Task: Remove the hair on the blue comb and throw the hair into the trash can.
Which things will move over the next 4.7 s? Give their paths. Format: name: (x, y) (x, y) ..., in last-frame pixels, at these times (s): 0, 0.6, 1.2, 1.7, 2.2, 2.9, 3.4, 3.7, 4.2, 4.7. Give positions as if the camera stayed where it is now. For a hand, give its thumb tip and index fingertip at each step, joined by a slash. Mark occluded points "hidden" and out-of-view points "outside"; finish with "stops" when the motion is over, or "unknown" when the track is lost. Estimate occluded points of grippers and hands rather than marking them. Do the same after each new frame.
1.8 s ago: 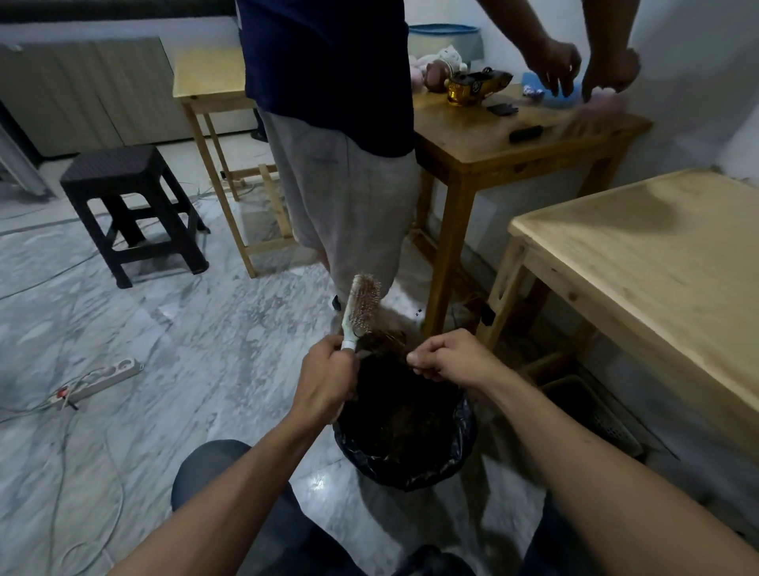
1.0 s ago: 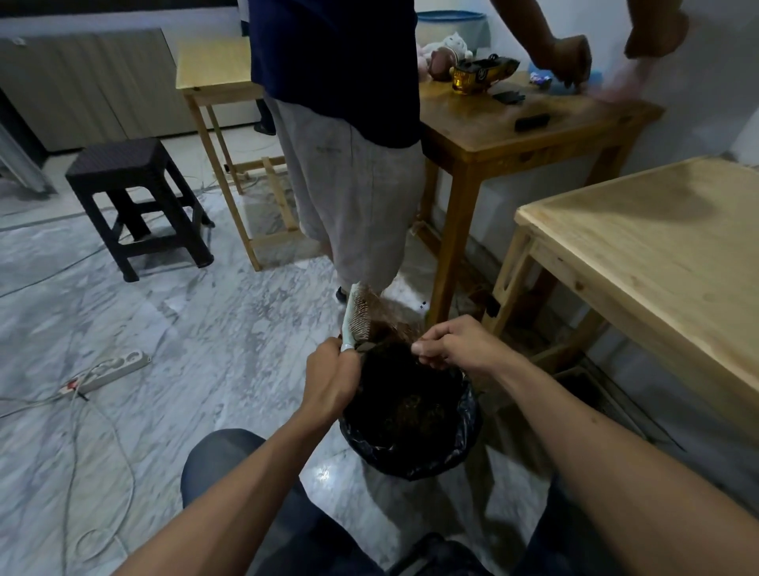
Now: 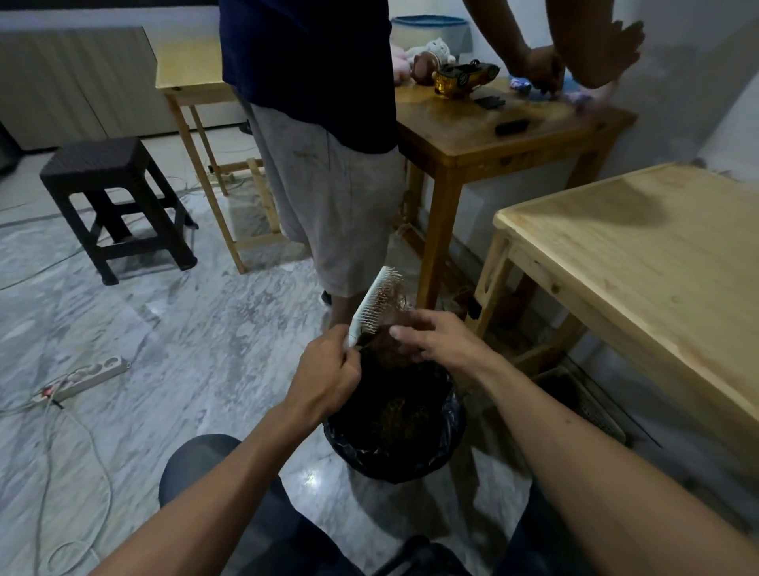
light blue comb: (370, 315) (338, 299) (338, 286) (368, 316) (349, 297) (346, 300) (369, 306) (330, 308) (368, 317) (351, 307)
clump of brown hair: (393, 321) (378, 346) (374, 353) (377, 351) (389, 386) (374, 366) (377, 364) (386, 377) (384, 368) (383, 377)
left hand: (355, 342)/(358, 347) (326, 333)/(331, 336) (330, 322)/(335, 325) (350, 347)/(354, 348) (334, 328)/(338, 335) (334, 338)/(344, 336) (354, 347)/(366, 338) (321, 351)/(321, 358) (347, 356)/(358, 350) (334, 345)/(344, 346)
right hand: (389, 335)/(390, 321) (407, 381)/(400, 353) (398, 354)/(399, 358) (376, 331)/(376, 311) (401, 356)/(396, 354) (398, 349)/(396, 353) (381, 334)/(377, 338) (392, 347)/(389, 351) (401, 286)/(400, 286) (404, 335)/(398, 335)

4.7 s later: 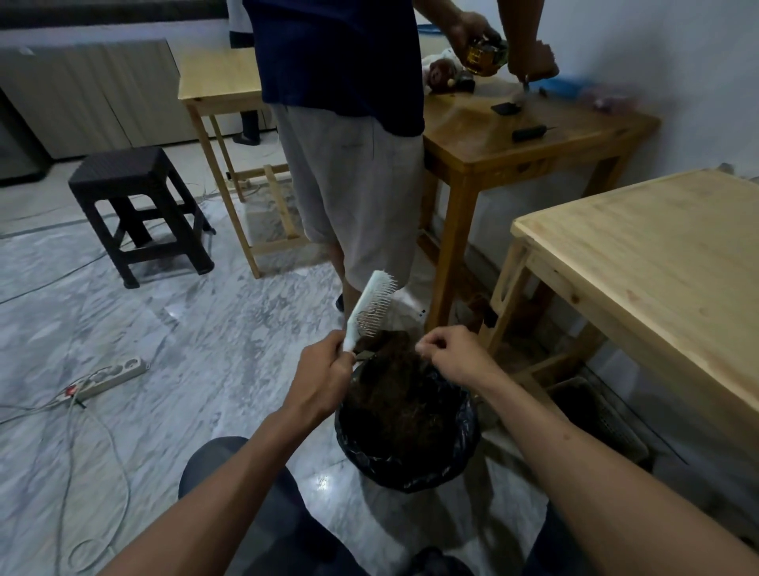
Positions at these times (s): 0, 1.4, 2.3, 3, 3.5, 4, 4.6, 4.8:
light blue comb: (365, 315) (362, 304) (374, 304) (384, 312) (391, 309) (382, 300) (400, 304) (395, 305)
clump of brown hair: (397, 386) (396, 419) (404, 432) stops
left hand: (348, 353)/(358, 354) (348, 343)/(358, 339) (355, 340)/(364, 341) (367, 348)/(378, 341) (377, 347)/(379, 326) (374, 340)/(373, 326) (370, 324)/(387, 302) (353, 322)/(383, 304)
right hand: (419, 344)/(412, 343) (409, 361)/(409, 365) (398, 344)/(396, 316) (408, 300)/(405, 307) (407, 297)/(407, 302) (431, 301)/(426, 311) (397, 331)/(398, 304) (391, 325)/(388, 320)

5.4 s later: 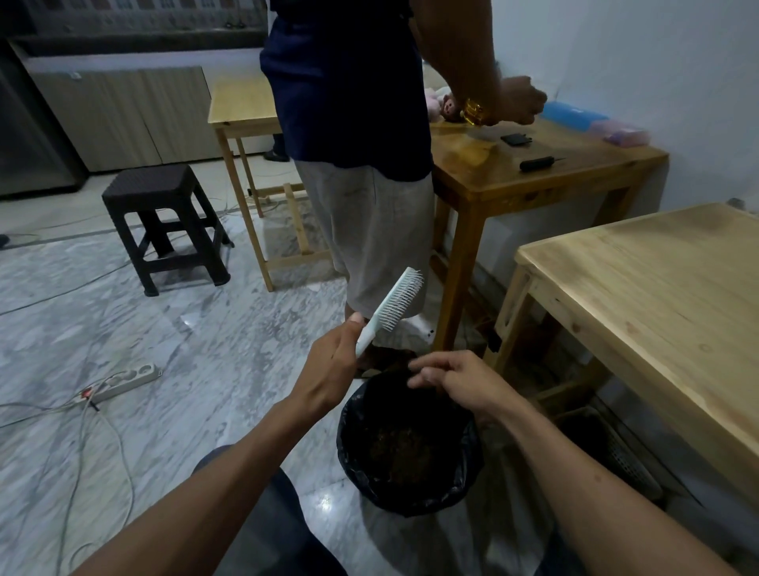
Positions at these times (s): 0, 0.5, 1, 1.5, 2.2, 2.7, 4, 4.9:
light blue comb: (387, 315) (417, 313) (443, 320) (393, 336) (393, 342) (377, 339) (373, 327) (348, 327)
left hand: (355, 311)/(368, 343) (374, 378)/(364, 387) (416, 386)/(390, 323) (363, 363)/(355, 365) (355, 366)/(346, 367) (342, 360)/(333, 355) (335, 347)/(325, 348) (311, 343)/(300, 340)
right hand: (425, 372)/(410, 367) (426, 286)/(428, 290) (442, 299)/(449, 301) (428, 358)/(425, 368) (421, 341)/(425, 323) (440, 369)/(437, 376) (402, 353)/(399, 357) (440, 328)/(431, 329)

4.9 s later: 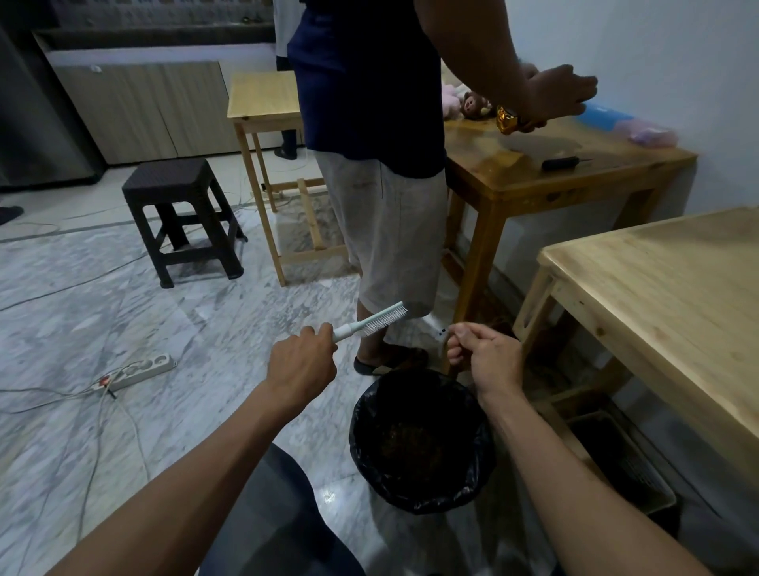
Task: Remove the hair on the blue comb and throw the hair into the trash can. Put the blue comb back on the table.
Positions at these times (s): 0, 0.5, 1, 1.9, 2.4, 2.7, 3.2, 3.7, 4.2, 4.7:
light blue comb: (366, 324) (359, 288) (382, 317) (371, 314) (377, 315) (384, 317) (408, 306) (548, 225) outside outside
left hand: (330, 339)/(319, 336) (335, 313)/(322, 321) (351, 338)/(336, 340) (342, 334)/(328, 341) (346, 335)/(335, 342) (353, 338)/(342, 346) (393, 342)/(388, 349) (516, 284)/(515, 247) outside outside
right hand: (459, 328)/(450, 329) (447, 392)/(432, 391) (420, 351)/(431, 317) (454, 333)/(448, 343) (436, 343)/(435, 349) (447, 354)/(439, 368) (423, 290)/(427, 291) (579, 198)/(578, 203) outside outside

